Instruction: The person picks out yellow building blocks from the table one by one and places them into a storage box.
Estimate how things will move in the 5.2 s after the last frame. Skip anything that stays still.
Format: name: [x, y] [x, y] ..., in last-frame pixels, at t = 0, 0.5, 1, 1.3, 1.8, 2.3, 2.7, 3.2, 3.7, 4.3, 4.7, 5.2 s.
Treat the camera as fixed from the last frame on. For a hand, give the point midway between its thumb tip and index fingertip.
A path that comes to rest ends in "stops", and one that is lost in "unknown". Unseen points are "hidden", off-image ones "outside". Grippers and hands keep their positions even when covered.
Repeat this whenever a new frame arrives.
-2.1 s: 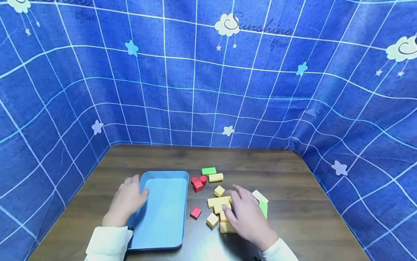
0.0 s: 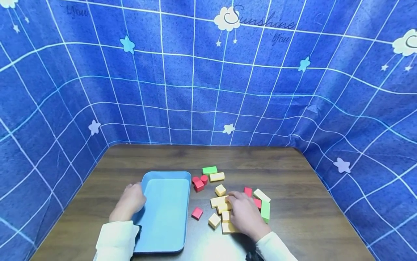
long flat yellow block: [222, 201] [225, 202] [227, 203] [228, 204] [221, 200] [205, 201] [194, 202] [181, 209] [174, 214] [173, 216] stops
right hand: [225, 204] [228, 206] [232, 211] [231, 209] [223, 204] [206, 206] [195, 208] [183, 213] [176, 217] [175, 219] [175, 221] [177, 223]

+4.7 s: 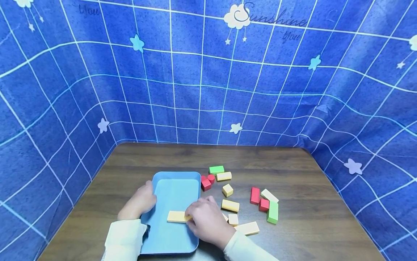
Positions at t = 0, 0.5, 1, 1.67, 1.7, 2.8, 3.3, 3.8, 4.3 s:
right hand: [183, 220] [184, 222] [184, 223] [184, 224] [184, 224] [198, 196] [206, 188] [211, 186] [213, 184]

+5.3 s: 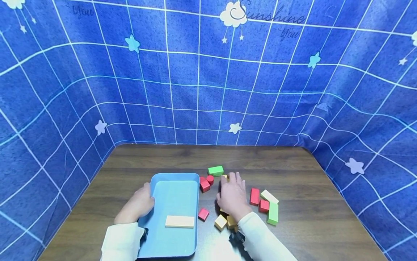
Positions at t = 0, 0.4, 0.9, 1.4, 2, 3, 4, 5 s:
yellow cylinder block: [227, 177] [227, 178] [224, 184] [223, 188] [220, 186] [200, 195] [190, 203] [187, 206]
right hand: [215, 185] [217, 185] [217, 187] [217, 190] [213, 186] [193, 196] [184, 203] [181, 206]

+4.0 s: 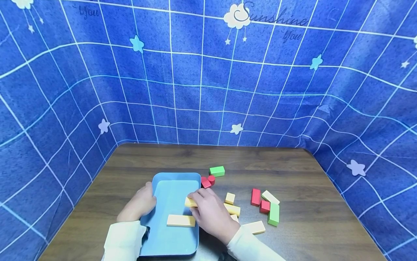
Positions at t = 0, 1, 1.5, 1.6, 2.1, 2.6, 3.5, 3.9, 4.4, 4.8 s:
yellow cylinder block: [192, 202] [190, 204] [187, 206] [186, 207] [185, 209] [184, 210] [185, 214] stops
right hand: [186, 202] [182, 205] [180, 207] [180, 207] [180, 209] [180, 212] [182, 215] stops

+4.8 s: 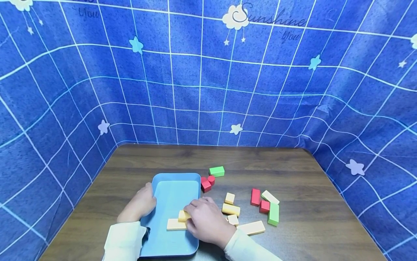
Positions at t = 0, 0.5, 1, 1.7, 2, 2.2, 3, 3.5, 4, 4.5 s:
right hand: [182, 215] [183, 215] [185, 215] [189, 210] [192, 205] [195, 204] [199, 204] [201, 208] [203, 212] [203, 215]

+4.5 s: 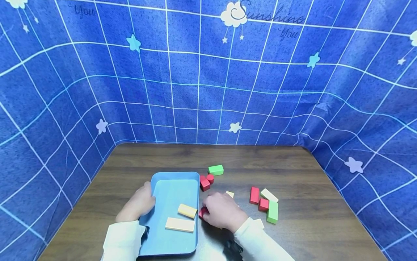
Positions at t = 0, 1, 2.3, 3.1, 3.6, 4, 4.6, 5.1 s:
small yellow cube: [219, 224] [217, 220] [219, 215] [216, 210] [214, 207] [211, 208] [206, 209] [202, 211]
right hand: [202, 214] [211, 224] [215, 218] [213, 214] [209, 212] [206, 212] [199, 213] [196, 214]

